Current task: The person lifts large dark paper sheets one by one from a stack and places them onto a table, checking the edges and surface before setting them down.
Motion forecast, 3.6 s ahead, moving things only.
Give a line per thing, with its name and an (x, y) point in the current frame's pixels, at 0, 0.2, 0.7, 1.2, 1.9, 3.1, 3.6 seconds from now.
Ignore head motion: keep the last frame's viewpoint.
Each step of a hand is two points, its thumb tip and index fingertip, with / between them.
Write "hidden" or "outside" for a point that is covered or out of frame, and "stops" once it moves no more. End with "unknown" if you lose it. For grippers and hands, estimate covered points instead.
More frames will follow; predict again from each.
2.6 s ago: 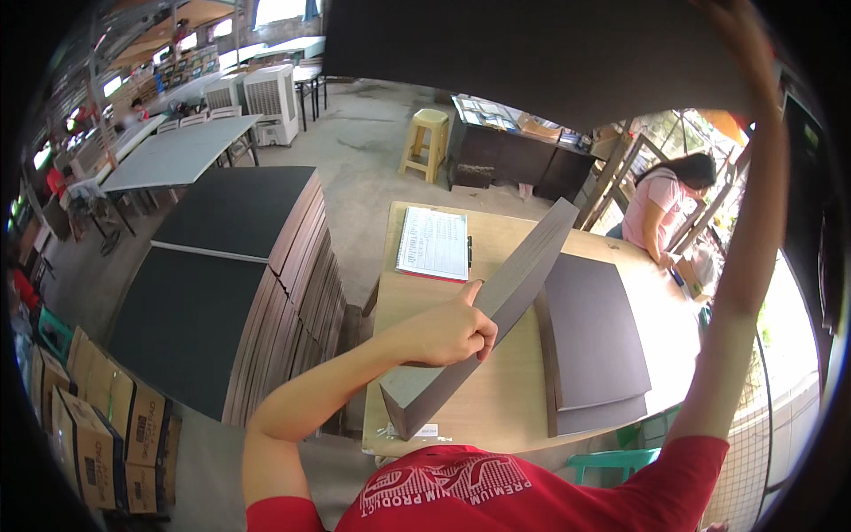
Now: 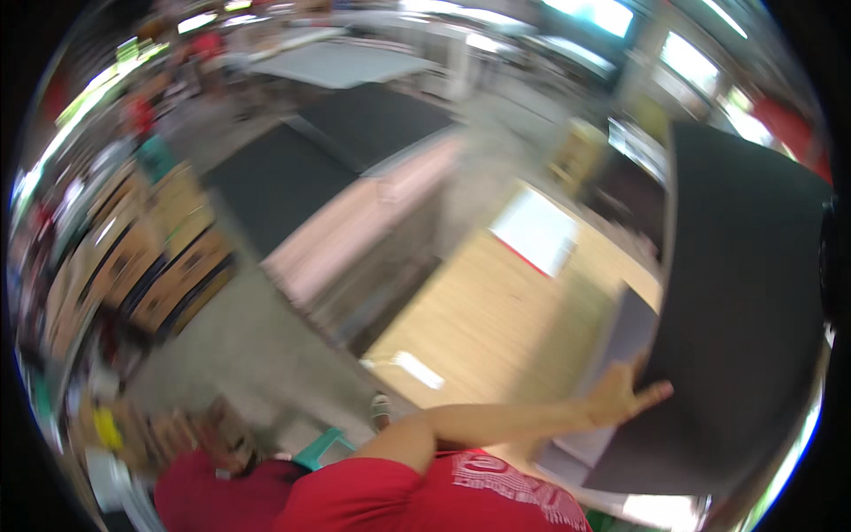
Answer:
thick bundle of dark sheets: (725, 319) (701, 400) (633, 406) (619, 411) (628, 423) stops
left hand: (666, 388)/(640, 351) (664, 406)/(640, 396) (620, 386)/(597, 384) (599, 381)/(578, 389) (519, 488)/(511, 489) (731, 494)/(738, 480) (643, 527)/(664, 499)

